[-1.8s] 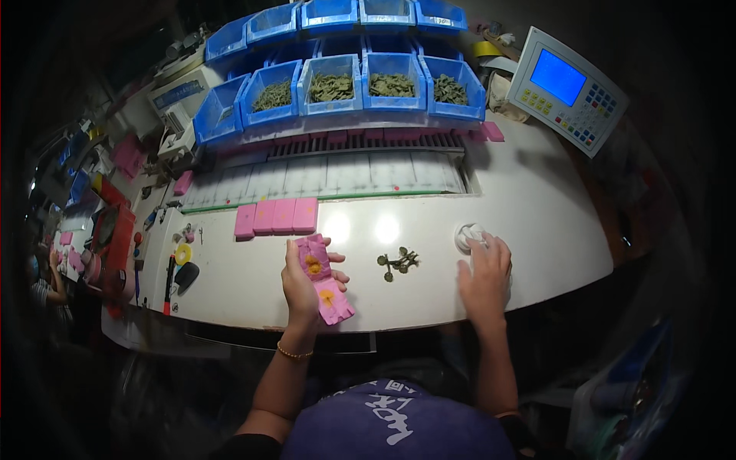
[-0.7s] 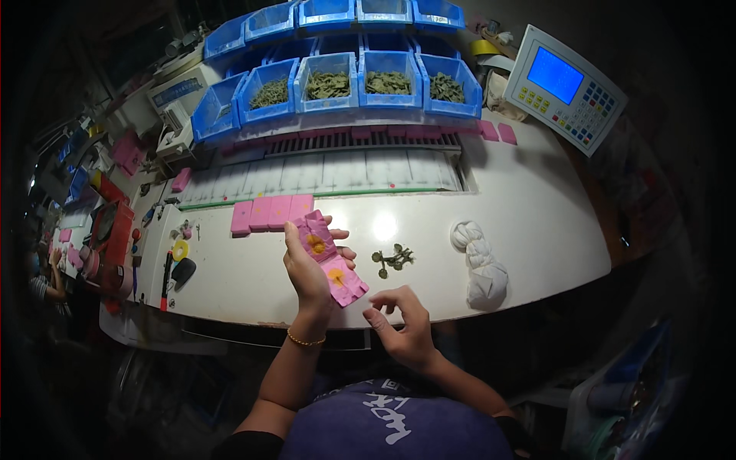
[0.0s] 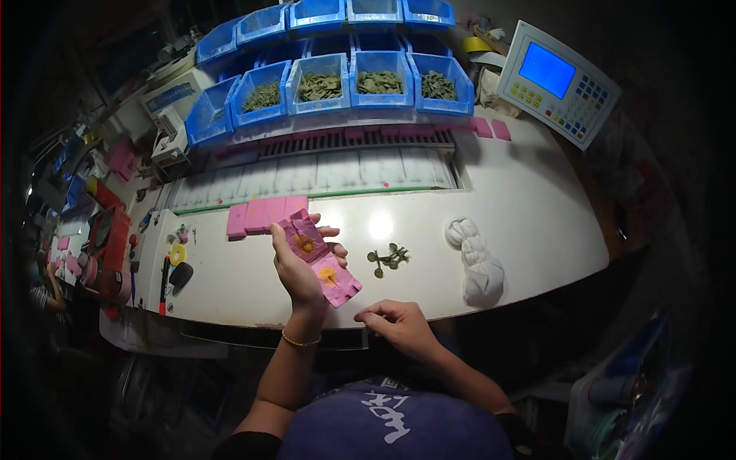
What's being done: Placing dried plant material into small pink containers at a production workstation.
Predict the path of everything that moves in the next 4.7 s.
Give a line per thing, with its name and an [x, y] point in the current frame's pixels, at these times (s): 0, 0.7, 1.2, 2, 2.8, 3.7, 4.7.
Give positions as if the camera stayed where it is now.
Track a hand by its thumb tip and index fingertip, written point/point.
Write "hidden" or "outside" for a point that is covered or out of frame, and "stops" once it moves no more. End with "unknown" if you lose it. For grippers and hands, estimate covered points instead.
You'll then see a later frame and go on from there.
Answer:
white cloth powder pouch: [477, 263] [477, 263] [477, 263] [379, 253] [491, 226] stops
pink rubber mold: [319, 259] [335, 261] [329, 261] [358, 284] [362, 259] [411, 288] [400, 293]
left hand: [273, 226]/[317, 218] [292, 226]/[331, 223] [292, 226]/[331, 223] [325, 226]/[367, 237] [335, 231]/[369, 246] [384, 295]/[382, 277] [365, 287]/[391, 280]
right hand: [365, 315]/[363, 320] [365, 308]/[363, 298] [409, 316]/[411, 312] [391, 282]/[366, 266] [434, 269]/[434, 237] [394, 298]/[394, 276] [391, 300]/[393, 280]

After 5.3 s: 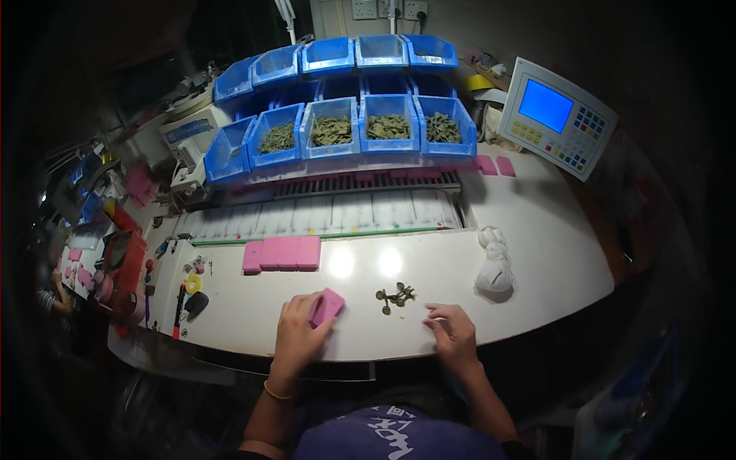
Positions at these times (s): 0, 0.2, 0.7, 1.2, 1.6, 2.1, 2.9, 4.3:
pink rubber mold: [327, 307] [323, 295] [293, 207] [265, 212] stops
pink rubber mold: [309, 253] [309, 253] [309, 253] [330, 291] [352, 328] [351, 327] [375, 339] [351, 329]
small green stemmed piece: hidden hidden hidden hidden hidden [341, 329] [383, 341] [404, 311]
left hand: [339, 321]/[328, 299] [327, 304]/[316, 285] [317, 226]/[294, 208] [344, 302]/[327, 278] [362, 344]/[353, 315] [342, 336]/[331, 313] [379, 349]/[380, 326] [317, 287]/[370, 300]
right hand: [429, 321]/[431, 316] [441, 319]/[443, 314] [440, 322]/[439, 317] [429, 327]/[429, 321] [359, 333]/[355, 308] [388, 323]/[374, 314] [387, 349]/[385, 336] [447, 298]/[460, 285]

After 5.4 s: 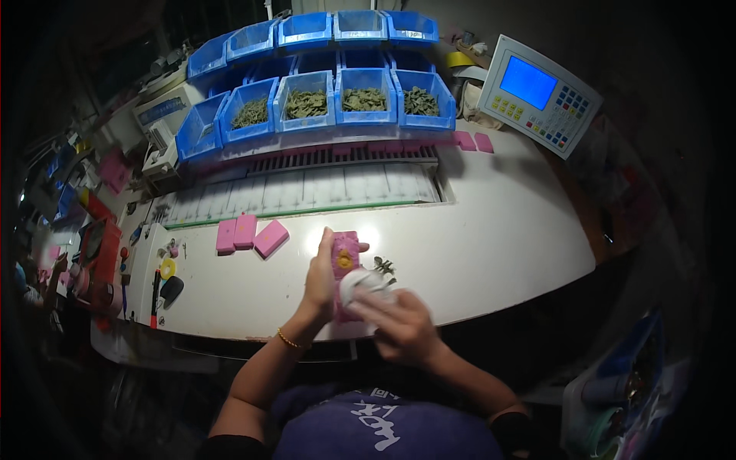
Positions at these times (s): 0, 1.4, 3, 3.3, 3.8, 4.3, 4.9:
white cloth powder pouch: [370, 294] [465, 255] stops
pink rubber mold: [346, 267] [308, 291] [337, 299] [335, 300] [332, 303] [284, 303] [330, 318]
left hand: [327, 232]/[361, 247] [316, 304]/[305, 282] [337, 316]/[331, 281] [336, 314]/[330, 280] [336, 315]/[326, 282] [287, 315]/[278, 285] [331, 330]/[326, 293]
right hand: [380, 325]/[357, 303] [401, 308]/[402, 289] [354, 316]/[358, 296] [352, 314]/[357, 294] [357, 323]/[366, 303] [379, 321]/[371, 308] [333, 335]/[326, 287]

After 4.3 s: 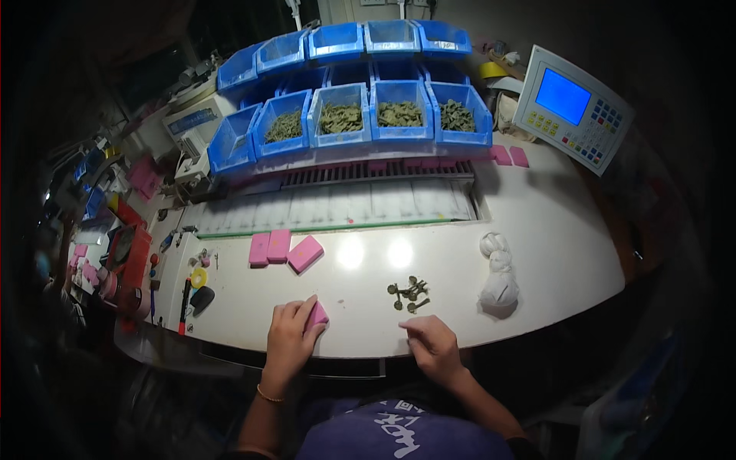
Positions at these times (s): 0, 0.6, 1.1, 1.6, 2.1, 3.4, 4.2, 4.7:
pink rubber mold: [316, 315] [369, 334] [369, 326] [371, 320] [287, 273] [339, 319] [319, 312] [301, 226]
left hand: [319, 327]/[311, 297] [363, 345]/[360, 308] [359, 341]/[359, 307] [350, 320]/[367, 310] [297, 293]/[301, 286] [329, 329]/[334, 298] [319, 307]/[313, 293] [312, 232]/[298, 217]
right hand: [411, 337]/[405, 324] [365, 351]/[361, 304] [376, 343]/[378, 307] [378, 332]/[369, 319] [405, 322]/[393, 315] [332, 360]/[343, 314] [371, 330]/[369, 320] [422, 323]/[417, 329]

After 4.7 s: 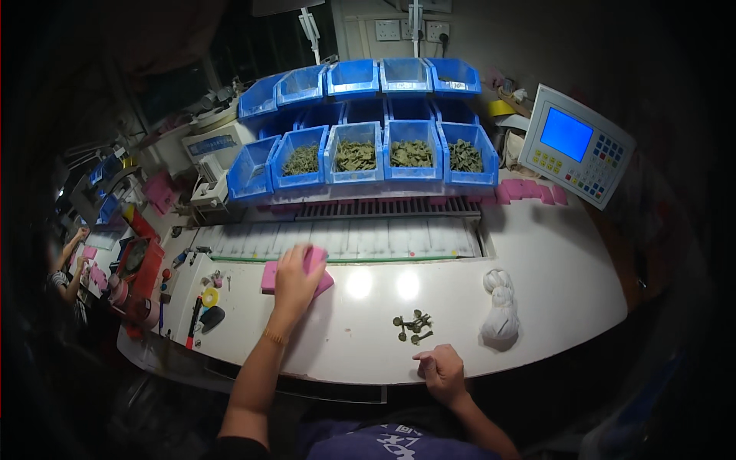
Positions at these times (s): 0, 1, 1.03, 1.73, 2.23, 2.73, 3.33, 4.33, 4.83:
pink rubber mold: [314, 260] [236, 271] [236, 271] [236, 271] [236, 271] [236, 271] [236, 271] hidden hidden
pink rubber mold: [323, 282] [323, 282] [323, 282] [323, 282] [323, 282] [323, 282] [323, 282] [323, 284] [386, 352]
left hand: [323, 266]/[311, 250] outside outside outside outside outside outside [337, 293]/[315, 280] [385, 372]/[378, 339]
right hand: [424, 356]/[419, 361] [431, 361]/[426, 367] [432, 361]/[426, 367] [431, 361]/[426, 363] [430, 360]/[427, 365] [429, 361]/[426, 366] [428, 361]/[426, 366] [421, 362]/[420, 366] [375, 365]/[382, 334]

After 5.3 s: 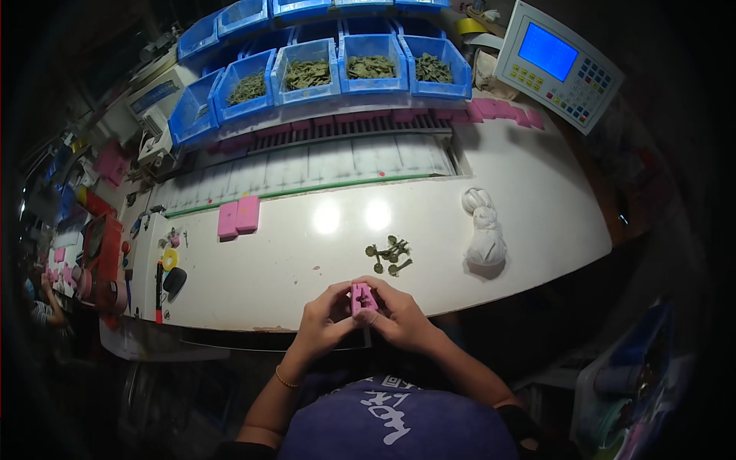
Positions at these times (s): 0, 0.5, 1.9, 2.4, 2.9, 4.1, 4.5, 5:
white cloth powder pouch: [484, 231] [484, 231] [484, 231] [484, 231] [484, 231] [401, 255] [457, 216] [483, 213]
pink rubber mold: [363, 300] [349, 297] [397, 305] [347, 287] [343, 277] [354, 270] [349, 256] [386, 268]
small green stemmed piece: hidden [332, 300] [412, 255] [412, 255] [412, 255] [412, 255] [412, 255] hidden
left hand: [361, 315]/[355, 285] [331, 306]/[323, 282] [387, 315]/[382, 290] [304, 247]/[358, 258] [299, 233]/[358, 243] [336, 225]/[370, 253] [323, 218]/[360, 233] [376, 271]/[377, 256]
right hand: [357, 314]/[358, 281] [380, 301]/[380, 277] [393, 309]/[395, 280] [375, 331]/[384, 297] [376, 317]/[384, 297] [403, 298]/[376, 276] [443, 263]/[435, 224] [387, 276]/[387, 254]

